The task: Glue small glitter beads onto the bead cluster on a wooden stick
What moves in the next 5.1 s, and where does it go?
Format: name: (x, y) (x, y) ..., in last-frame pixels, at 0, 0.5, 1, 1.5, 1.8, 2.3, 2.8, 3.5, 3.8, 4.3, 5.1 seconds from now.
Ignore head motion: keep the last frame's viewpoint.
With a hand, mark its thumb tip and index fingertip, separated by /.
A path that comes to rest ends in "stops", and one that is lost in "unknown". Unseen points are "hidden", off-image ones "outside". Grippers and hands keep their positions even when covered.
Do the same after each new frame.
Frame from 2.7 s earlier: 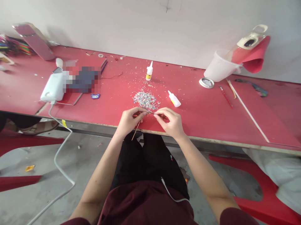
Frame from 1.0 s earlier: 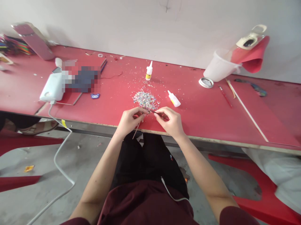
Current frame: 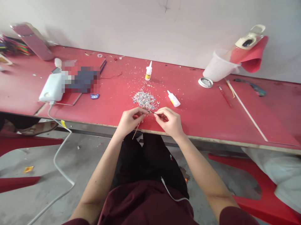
wooden stick with bead cluster: (139, 124) (139, 124) (139, 124) (139, 124) (139, 124) (139, 124) (138, 125) (129, 111) (133, 105) stops
dark metal tweezers: (158, 114) (157, 114) (158, 114) (157, 114) (157, 114) (162, 111) (166, 100) (158, 103) (159, 104) (161, 101) (157, 104)
left hand: (145, 115)/(148, 114) (145, 115)/(148, 114) (145, 115)/(148, 115) (145, 115)/(148, 114) (145, 116)/(148, 115) (146, 115)/(148, 115) (146, 115)/(147, 114) (138, 104)/(139, 100) (139, 106)/(140, 99) stops
right hand: (157, 115)/(155, 116) (157, 115)/(156, 116) (157, 116)/(156, 117) (157, 116)/(156, 117) (157, 116)/(156, 118) (161, 113)/(160, 112) (165, 102)/(162, 101) (156, 104)/(155, 106) (157, 105)/(157, 106) (157, 102)/(157, 103) (154, 104)/(155, 105)

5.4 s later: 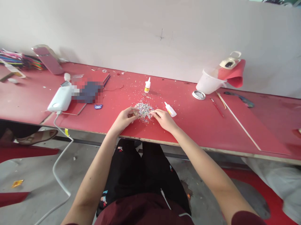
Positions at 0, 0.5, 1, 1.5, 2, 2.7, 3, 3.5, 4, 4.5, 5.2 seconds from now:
wooden stick with bead cluster: (134, 114) (134, 114) (135, 114) (136, 103) (140, 106) (142, 106) (141, 102) (139, 104) stops
left hand: (139, 116)/(140, 112) (139, 116)/(140, 111) (138, 116)/(140, 111) (139, 104)/(141, 102) (145, 106)/(147, 103) (147, 105)/(149, 103) (143, 102)/(145, 99) (142, 104)/(144, 101) (142, 105)/(145, 102) (141, 107)/(145, 104) (142, 107)/(146, 105)
right hand: (152, 114)/(149, 116) (148, 111)/(141, 112) (148, 110)/(140, 111) (150, 114)/(144, 115) (156, 112)/(150, 112) (155, 114)/(150, 117) (155, 112)/(148, 113) (154, 111)/(151, 108) (155, 109)/(153, 110) stops

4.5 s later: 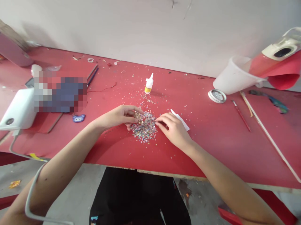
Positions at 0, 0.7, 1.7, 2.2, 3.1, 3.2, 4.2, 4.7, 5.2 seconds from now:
wooden stick with bead cluster: (135, 118) (135, 118) (136, 123) (136, 124) (134, 117) (135, 117) (132, 107) (139, 119) (134, 114)
left hand: (139, 121)/(144, 115) (140, 122)/(145, 115) (143, 125)/(148, 116) (144, 127)/(150, 119) (138, 120)/(143, 113) (138, 120)/(143, 114) (136, 108)/(139, 101) (146, 120)/(150, 113) (138, 115)/(143, 108)
right hand: (157, 122)/(156, 123) (157, 122)/(156, 124) (158, 122)/(157, 123) (159, 123)/(157, 124) (159, 123)/(157, 123) (159, 121)/(156, 122) (153, 127)/(149, 127) (152, 135)/(147, 136) (152, 131)/(148, 131)

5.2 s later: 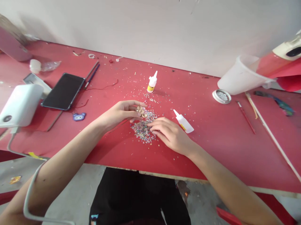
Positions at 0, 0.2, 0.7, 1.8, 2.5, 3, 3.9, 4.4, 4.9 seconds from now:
dark metal tweezers: hidden hidden hidden (156, 127) (163, 125) (163, 126) (161, 126) (165, 123) (166, 118)
right hand: (155, 132)/(150, 132) (158, 125)/(152, 126) (153, 135)/(148, 136) (157, 129)/(151, 128) (155, 128)/(155, 124) (155, 128)/(154, 127) (158, 126)/(155, 127) (160, 123)/(161, 126) (164, 120)/(163, 120)

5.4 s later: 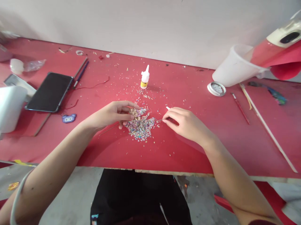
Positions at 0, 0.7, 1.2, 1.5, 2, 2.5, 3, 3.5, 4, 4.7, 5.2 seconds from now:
wooden stick with bead cluster: (132, 115) (132, 115) (132, 115) (133, 115) (131, 126) (133, 129) stops
dark metal tweezers: (165, 120) (165, 118) (163, 118) (163, 118) (160, 120) (158, 120) stops
left hand: (135, 118)/(140, 110) (135, 117)/(139, 110) (135, 117)/(139, 110) (135, 118)/(140, 110) (141, 123)/(145, 114) (144, 126)/(147, 116) stops
right hand: (166, 119)/(164, 123) (166, 117)/(164, 121) (162, 118)/(162, 120) (163, 118)/(162, 120) (157, 120)/(158, 124) (156, 120)/(156, 124) (156, 121)/(155, 122) stops

